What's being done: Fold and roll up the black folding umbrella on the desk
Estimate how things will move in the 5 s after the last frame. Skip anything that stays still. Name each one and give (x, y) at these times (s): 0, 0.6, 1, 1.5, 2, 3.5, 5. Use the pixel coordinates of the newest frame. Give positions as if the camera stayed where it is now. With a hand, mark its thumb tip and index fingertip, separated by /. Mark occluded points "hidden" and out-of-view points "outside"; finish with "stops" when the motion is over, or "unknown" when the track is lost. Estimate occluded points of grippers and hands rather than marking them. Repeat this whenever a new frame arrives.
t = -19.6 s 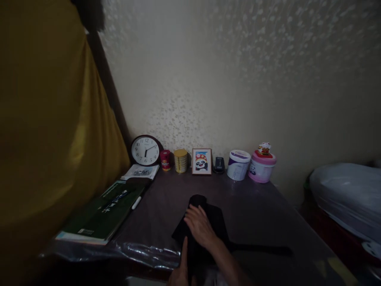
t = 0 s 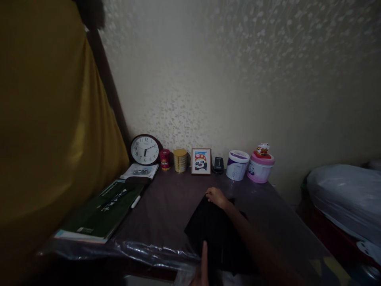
black folding umbrella: (215, 230) (220, 231) (220, 232) (223, 234) (224, 234) (221, 231) (220, 230)
left hand: (211, 281)/(202, 246) (208, 271)/(205, 244) (210, 271)/(201, 244) (213, 285)/(202, 244) (216, 284)/(202, 244) outside/(215, 242) (209, 276)/(204, 243)
right hand: (208, 195)/(205, 197) (205, 232)/(201, 227) (205, 209)/(203, 206) (242, 194)/(238, 195) (239, 218)/(234, 213) (205, 211)/(207, 206) (194, 231)/(193, 233)

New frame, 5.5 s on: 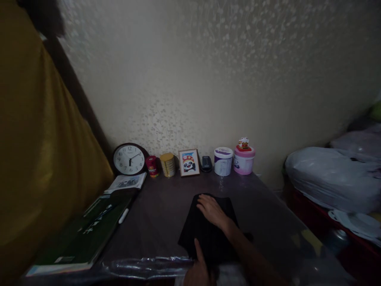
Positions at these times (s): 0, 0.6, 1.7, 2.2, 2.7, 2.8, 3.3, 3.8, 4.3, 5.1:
left hand: (207, 274)/(194, 240) (207, 273)/(194, 241) (206, 273)/(194, 240) (205, 270)/(192, 243) (210, 258)/(205, 229) (208, 261)/(204, 231) (212, 257)/(204, 231) (205, 265)/(203, 232) (207, 265)/(201, 234) (204, 262)/(197, 240)
right hand: (199, 204)/(197, 202) (231, 215)/(230, 213) (200, 198)/(201, 193) (193, 205)/(194, 198) (190, 209)/(187, 208) (190, 212)/(186, 213) (197, 211)/(194, 209) (194, 204)/(191, 205) (190, 219)/(188, 223) (194, 235)/(187, 233)

